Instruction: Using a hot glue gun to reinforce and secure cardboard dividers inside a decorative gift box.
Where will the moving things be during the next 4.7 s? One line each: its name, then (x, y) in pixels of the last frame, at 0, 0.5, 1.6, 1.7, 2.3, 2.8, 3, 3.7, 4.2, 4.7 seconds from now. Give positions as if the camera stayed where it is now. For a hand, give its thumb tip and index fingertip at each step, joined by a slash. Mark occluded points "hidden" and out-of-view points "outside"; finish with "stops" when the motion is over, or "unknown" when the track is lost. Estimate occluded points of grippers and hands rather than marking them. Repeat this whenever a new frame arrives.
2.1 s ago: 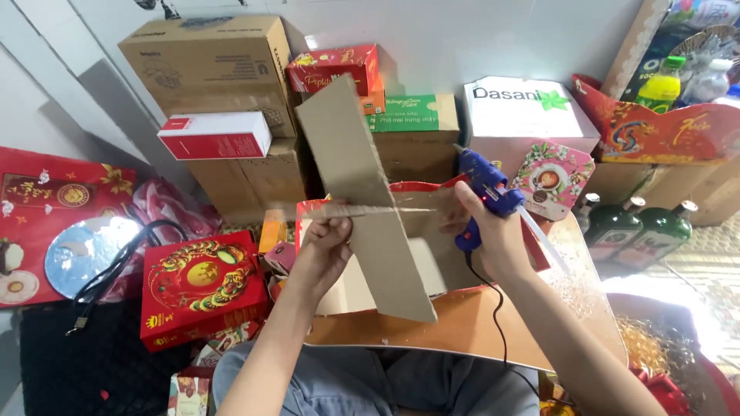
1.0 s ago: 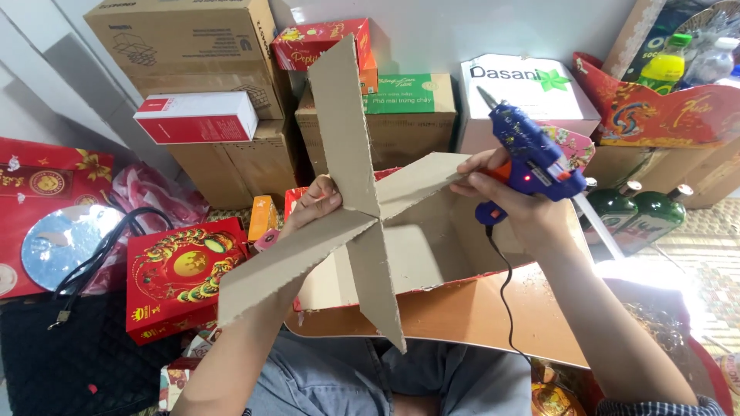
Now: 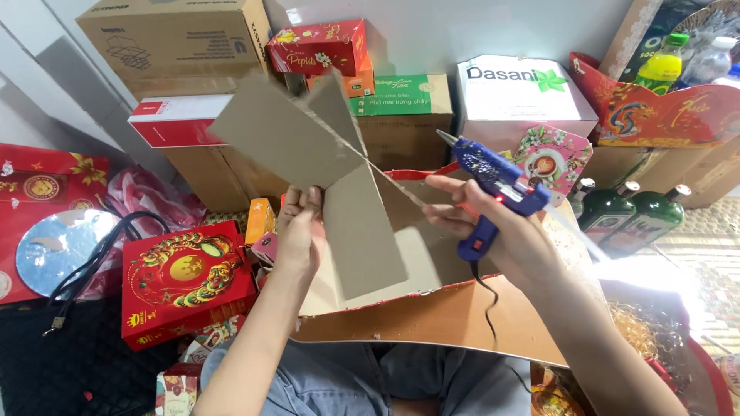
cross-shaped cardboard divider: (347, 179) (357, 195) (367, 195) (369, 193) (354, 183) (346, 180) (356, 190) (357, 188) (357, 195) (362, 206)
blue hot glue gun: (497, 183) (446, 186) (459, 169) (457, 166) (455, 162) (456, 172) (467, 168) (443, 153) (434, 157) (427, 167)
left hand: (316, 196)/(311, 186) (328, 206)/(325, 201) (351, 231)/(345, 215) (346, 214)/(343, 199) (332, 192)/(325, 187) (334, 197)/(330, 191) (336, 206)/(336, 200) (336, 206)/(334, 198) (337, 206)/(335, 198) (336, 208)/(339, 195)
right hand: (476, 187)/(445, 181) (423, 192)/(412, 180) (433, 179)/(435, 179) (433, 178)/(432, 178) (430, 168)/(424, 148) (440, 172)/(433, 169) (449, 165)/(438, 159) (407, 175)/(412, 162) (406, 188)/(413, 168) (409, 199)/(410, 179)

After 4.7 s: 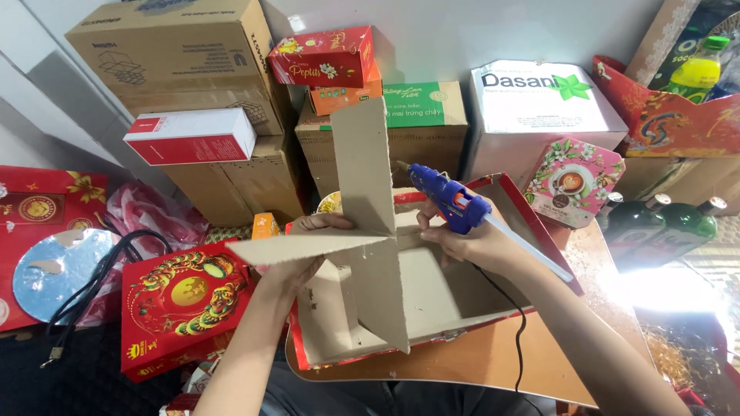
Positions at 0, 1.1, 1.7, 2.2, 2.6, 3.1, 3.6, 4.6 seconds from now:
cross-shaped cardboard divider: (372, 237) (355, 204) (358, 215) (359, 218) (341, 205) (351, 190) (356, 220) (358, 232)
blue hot glue gun: (447, 198) (538, 168) (458, 200) (444, 201) (490, 181) (504, 180) (490, 197) (443, 250)
left hand: (343, 236)/(347, 221) (330, 218)/(330, 206) (331, 223)/(333, 210) (335, 226)/(335, 210) (318, 216)/(317, 211) (307, 204)/(309, 200) (329, 215)/(330, 209) (331, 221)/(333, 210)
right hand: (428, 234)/(428, 211) (506, 189)/(496, 182) (419, 228)/(418, 208) (415, 236)/(422, 222) (448, 215)/(455, 188) (467, 190)/(454, 176) (459, 202)/(446, 210) (421, 271)/(429, 251)

